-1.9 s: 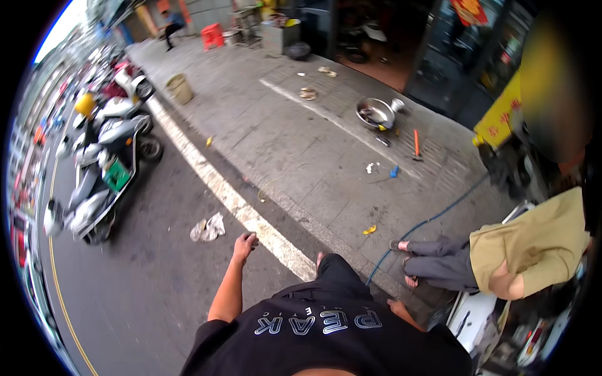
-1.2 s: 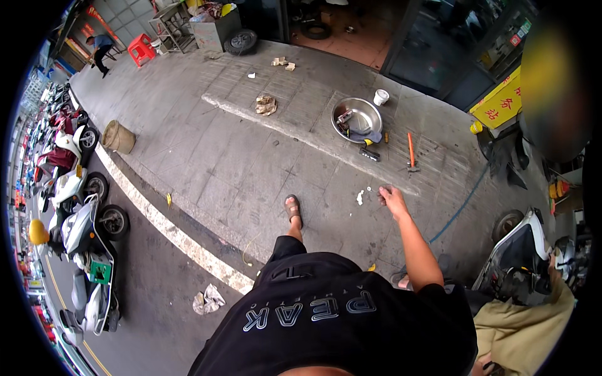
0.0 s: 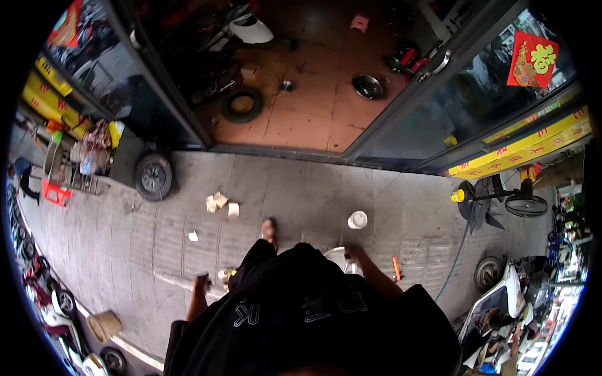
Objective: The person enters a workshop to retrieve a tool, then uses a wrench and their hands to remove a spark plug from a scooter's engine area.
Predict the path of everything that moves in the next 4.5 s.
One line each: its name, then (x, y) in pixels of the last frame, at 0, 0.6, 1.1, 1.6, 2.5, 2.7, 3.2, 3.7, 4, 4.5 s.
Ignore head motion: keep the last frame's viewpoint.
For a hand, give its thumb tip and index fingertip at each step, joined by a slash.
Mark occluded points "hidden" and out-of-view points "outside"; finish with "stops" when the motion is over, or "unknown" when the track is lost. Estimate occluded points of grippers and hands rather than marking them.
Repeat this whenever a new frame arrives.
silver ratcheting combination wrench: hidden hidden hidden hidden hidden hidden hidden (487, 27) (481, 34) (481, 40)
left hand: (209, 272)/(211, 275) (237, 141)/(237, 143) (267, 76)/(265, 78) (326, 26)/(323, 28) (358, 11)/(356, 12) (367, 17)/(366, 18) (390, 12)/(389, 13) (378, 21)/(377, 21) (371, 22)/(370, 22) (402, 17)/(400, 17)
right hand: (345, 247)/(345, 251) (347, 163)/(346, 167) (358, 109)/(357, 109) (374, 67)/(372, 69) (392, 46)/(389, 48) (413, 45)/(413, 47) (474, 21)/(478, 23) (487, 24)/(490, 27) (482, 31)/(484, 35) (481, 38)/(483, 40)

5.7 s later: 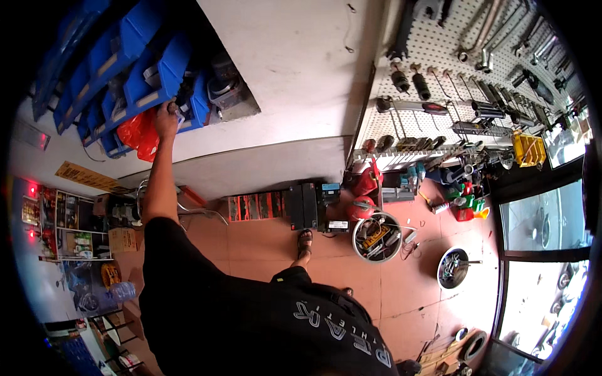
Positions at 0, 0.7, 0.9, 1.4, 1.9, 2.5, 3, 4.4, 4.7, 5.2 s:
silver ratcheting combination wrench: hidden hidden hidden (381, 331) (379, 356) (399, 364) (408, 367) (532, 318) (541, 308) (548, 295)
spark plug: hidden (222, 112) (227, 118) (267, 158) (426, 268) (495, 310) (521, 333) hidden hidden hidden
small white spark plug sleeve: hidden (264, 256) (275, 262) (275, 262) (275, 262) hidden hidden hidden hidden hidden
left hand: (177, 104)/(177, 99) (227, 111)/(216, 115) (228, 125)/(221, 125) (267, 163)/(263, 161) (421, 273)/(419, 272) (496, 311)/(495, 309) (525, 329)/(522, 333) (551, 266)/(549, 266) (542, 261)/(539, 260) (563, 244)/(561, 243)
right hand: (405, 331)/(402, 333) (406, 330)/(404, 334) (386, 328)/(386, 333) (374, 332)/(372, 337) (377, 354)/(374, 355) (396, 366)/(392, 368) (405, 366)/(401, 367) (533, 316)/(532, 317) (542, 304)/(541, 307) (547, 296)/(546, 298)

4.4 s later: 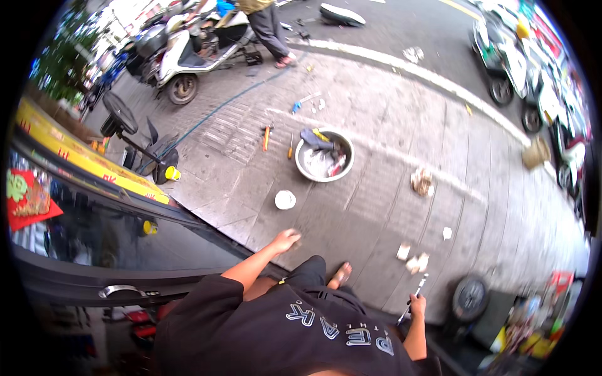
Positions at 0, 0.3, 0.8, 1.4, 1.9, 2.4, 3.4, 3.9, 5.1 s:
silver ratcheting combination wrench: (413, 299) (450, 238) (455, 193) (440, 93) (412, 69) (385, 22) outside outside (243, 10)
spark plug: hidden hidden hidden hidden (333, 43) (320, 42) hidden hidden hidden
left hand: (298, 237)/(298, 239) (282, 243)/(278, 246) (350, 122)/(347, 126) (349, 117)/(349, 121) (332, 40)/(332, 43) (319, 39)/(320, 43) outside outside outside
right hand: (410, 296)/(409, 298) (446, 231)/(444, 239) (451, 199)/(452, 205) (438, 95)/(441, 99) (413, 70)/(416, 75) (383, 22)/(386, 23) (353, 8)/(355, 7) outside (246, 10)/(247, 9)

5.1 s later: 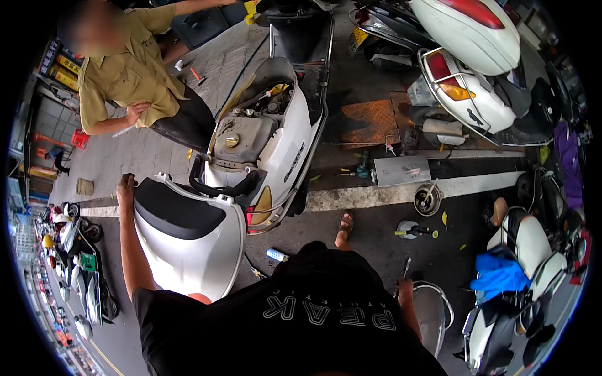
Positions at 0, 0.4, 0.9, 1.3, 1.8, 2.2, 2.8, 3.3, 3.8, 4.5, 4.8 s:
silver ratcheting combination wrench: (404, 279) (386, 138) (360, 111) (359, 116) (345, 94) (314, 78) (298, 65) (286, 35) (284, 47) stops
spark plug: hidden hidden (325, 133) (324, 139) (326, 118) (308, 85) (261, 94) (266, 93) (288, 98) hidden hidden
left hand: (130, 174)/(131, 174) (182, 110)/(182, 115) (317, 127)/(320, 125) (313, 135)/(318, 133) (322, 114)/(328, 116) (309, 84)/(307, 88) (257, 92)/(259, 93) (270, 92)/(267, 94) (286, 100)/(288, 96) (292, 105)/(292, 107) (291, 107)/(292, 109)
right hand: (396, 283)/(396, 287) (377, 136)/(379, 143) (354, 108)/(358, 114) (351, 116)/(359, 121) (341, 92)/(344, 95) (309, 74)/(311, 79) (292, 65)/(296, 69) (283, 36)/(285, 40) (281, 46)/(283, 51) stops

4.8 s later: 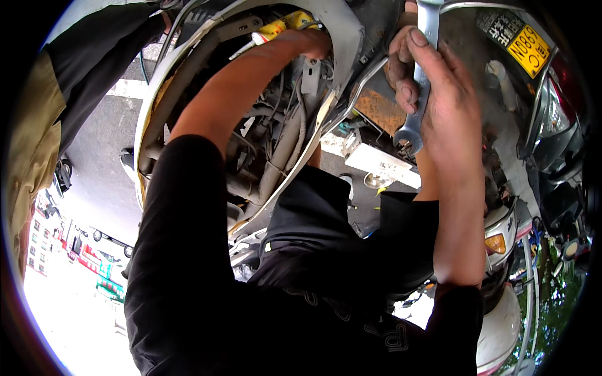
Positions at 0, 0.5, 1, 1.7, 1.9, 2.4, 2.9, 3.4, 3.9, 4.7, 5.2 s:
silver ratcheting combination wrench: (422, 64) (419, 49) (428, 50) (399, 65) (378, 65) (272, 42) (299, 50) (320, 28) (325, 14) (314, 19) (330, 19)
yellow sealant tube with white nozzle: (278, 28) hidden hidden (291, 13) stops
right hand: (419, 40)/(402, 57) (419, 32)/(402, 52) (428, 46)/(411, 68) (390, 69)/(379, 77) (378, 72)/(372, 81) (330, 23)/(332, 33) (291, 55)/(304, 46) (307, 33)/(316, 28) (308, 20)/(317, 19) (299, 23)/(312, 23) (319, 8)/(326, 13)

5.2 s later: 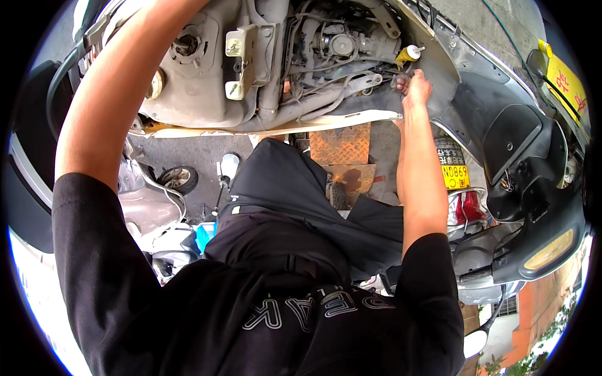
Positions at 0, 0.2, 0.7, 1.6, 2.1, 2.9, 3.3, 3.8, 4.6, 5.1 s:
silver ratcheting combination wrench: (410, 77) (413, 69) (406, 73) (414, 67) (409, 63) (412, 67) (394, 76) (412, 62) (384, 68) (369, 74)
right hand: (417, 70)/(411, 72) (417, 64)/(413, 68) (406, 67)/(398, 69) (423, 54)/(416, 57) (425, 59)/(415, 65) (423, 64)/(411, 64) (385, 59)/(376, 66) (420, 53)/(415, 55) (377, 69)/(384, 71) (355, 71)/(358, 75)

